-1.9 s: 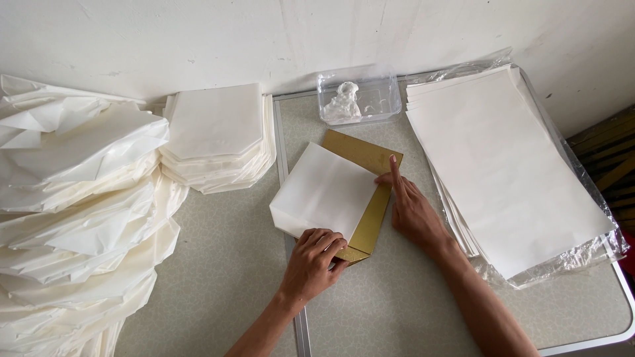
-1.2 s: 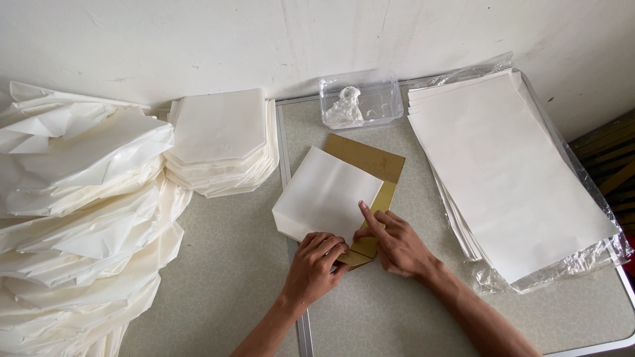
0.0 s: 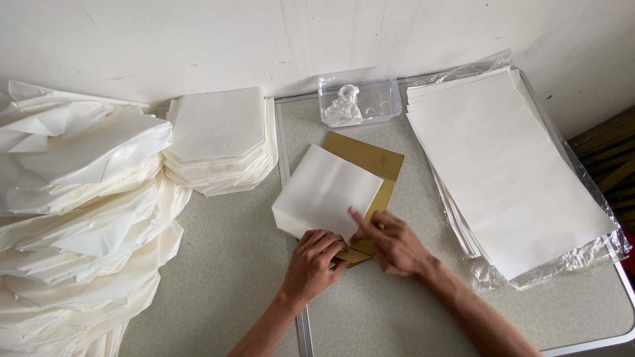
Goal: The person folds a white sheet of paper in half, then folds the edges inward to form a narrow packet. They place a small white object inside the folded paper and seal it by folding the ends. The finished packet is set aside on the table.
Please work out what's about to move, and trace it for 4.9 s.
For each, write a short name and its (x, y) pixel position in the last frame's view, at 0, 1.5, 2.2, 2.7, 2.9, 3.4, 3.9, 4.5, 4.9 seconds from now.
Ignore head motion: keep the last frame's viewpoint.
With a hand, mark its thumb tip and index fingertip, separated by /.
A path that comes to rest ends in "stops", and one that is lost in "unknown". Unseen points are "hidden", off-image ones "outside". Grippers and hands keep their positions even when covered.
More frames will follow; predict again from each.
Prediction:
folded white paper packet: (327, 193) (325, 193) (326, 193) (326, 195) (323, 198) (334, 201) (335, 204) (354, 222) (320, 195)
left hand: (341, 254)/(343, 248) (343, 254)/(344, 246) (344, 257)/(345, 247) (345, 257)/(346, 247) (338, 251)/(344, 252) (352, 257)/(344, 259) (364, 271)/(353, 231) (315, 264)/(316, 262) (273, 223)/(267, 212)
right hand: (374, 240)/(354, 212) (367, 235)/(345, 219) (372, 223)/(359, 198) (409, 194)/(400, 156) (409, 191)/(408, 154) (405, 191)/(400, 163) (406, 189)/(400, 160) (415, 184)/(412, 157) (411, 185)/(408, 155)

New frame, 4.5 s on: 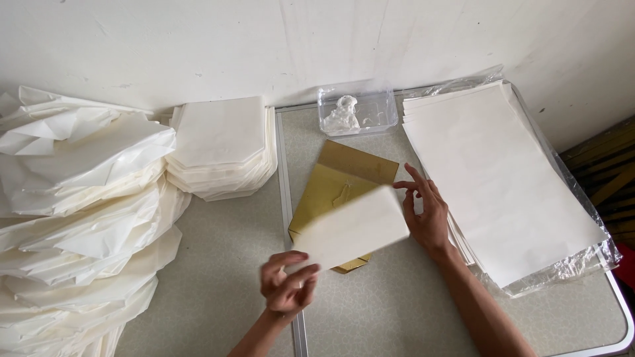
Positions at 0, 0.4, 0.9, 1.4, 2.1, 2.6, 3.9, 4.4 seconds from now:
folded white paper packet: (351, 229) (319, 203) (318, 199) (319, 200) (326, 197) stops
left hand: (313, 271)/(314, 268) (272, 230)/(266, 219) (353, 267)/(351, 240) (358, 273)/(349, 245) (357, 271)/(346, 248) (356, 271)/(347, 248) (356, 272)/(342, 247) (357, 270)/(341, 248)
right hand: (411, 193)/(408, 167) (407, 194)/(404, 164) (398, 197)/(392, 174) (373, 225)/(356, 214) (359, 245)/(342, 236) (365, 241)/(343, 225) (363, 244)/(342, 223) (357, 245)/(341, 225)

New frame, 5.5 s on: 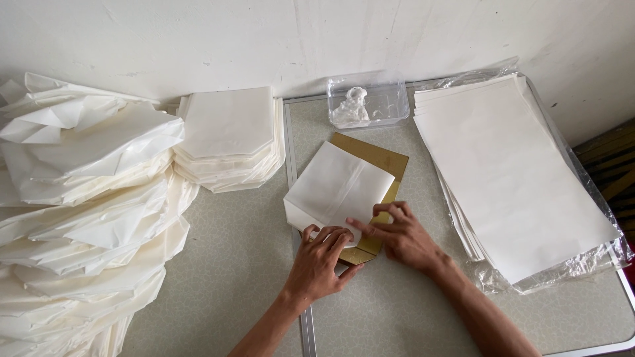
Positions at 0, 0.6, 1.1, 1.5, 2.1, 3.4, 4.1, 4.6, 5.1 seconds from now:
right hand: (382, 229)/(353, 218) (388, 220)/(363, 206) (398, 215)/(372, 193) (380, 229)/(359, 209) (385, 222)/(363, 202) (420, 204)/(404, 165) (409, 197)/(385, 175) (375, 237)/(349, 230) (402, 197)/(387, 167)

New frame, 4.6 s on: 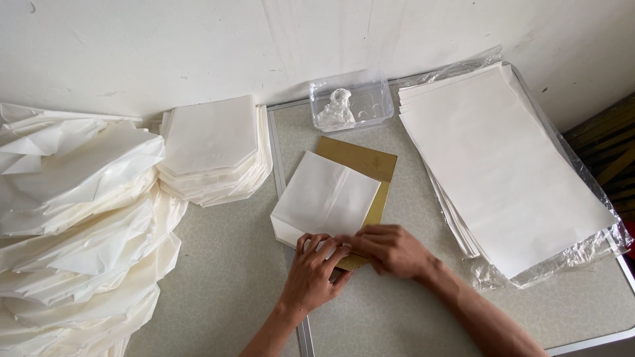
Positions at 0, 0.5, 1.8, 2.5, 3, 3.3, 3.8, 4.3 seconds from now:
right hand: (366, 241)/(338, 237) (392, 198)/(373, 170) (370, 220)/(355, 205) (378, 214)/(360, 198) (365, 227)/(350, 207) (376, 212)/(355, 192) (371, 228)/(352, 212) (363, 239)/(341, 228)

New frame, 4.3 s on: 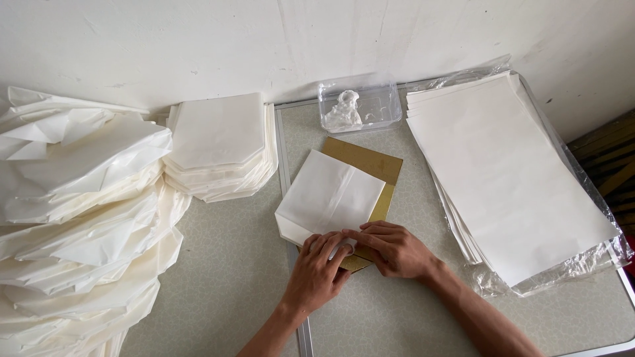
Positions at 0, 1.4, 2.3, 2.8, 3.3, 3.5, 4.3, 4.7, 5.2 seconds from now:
left hand: (348, 268)/(349, 250) (346, 266)/(347, 255) (345, 265)/(348, 254) (347, 265)/(348, 254) (347, 267)/(347, 255) (348, 268)/(348, 253) (346, 268)/(347, 255) (349, 268)/(351, 249) (346, 267)/(334, 241)
right hand: (368, 242)/(346, 230) (374, 227)/(351, 208) (389, 207)/(370, 189) (394, 201)/(380, 182) (360, 248)/(345, 237) (355, 251)/(341, 237) (380, 220)/(359, 206) (388, 208)/(377, 186) (366, 285)/(352, 222)

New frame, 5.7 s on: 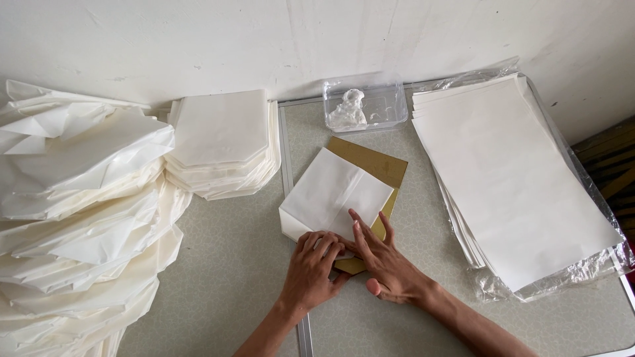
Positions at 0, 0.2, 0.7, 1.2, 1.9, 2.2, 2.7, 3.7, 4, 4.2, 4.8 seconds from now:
folded white paper packet: (334, 199) (335, 200) (333, 205) (334, 209) (344, 217) (345, 217) (347, 217) (355, 218) stops
left hand: (346, 268)/(342, 250) (348, 270)/(339, 252) (347, 271)/(341, 256) (350, 271)/(352, 253) (352, 277)/(344, 249) (346, 272)/(344, 250) (348, 269)/(346, 245) (348, 267)/(334, 243) (350, 266)/(335, 240) (351, 265)/(336, 244) (365, 277)/(338, 240)
right hand: (371, 290)/(354, 224) (366, 276)/(352, 214) (376, 215)/(377, 173) (375, 226)/(379, 184) (345, 268)/(347, 222) (353, 230)/(383, 182) (377, 207)/(406, 169) (361, 256)/(350, 201) (356, 262)/(335, 205) (349, 259)/(331, 205) (389, 209)/(387, 159)

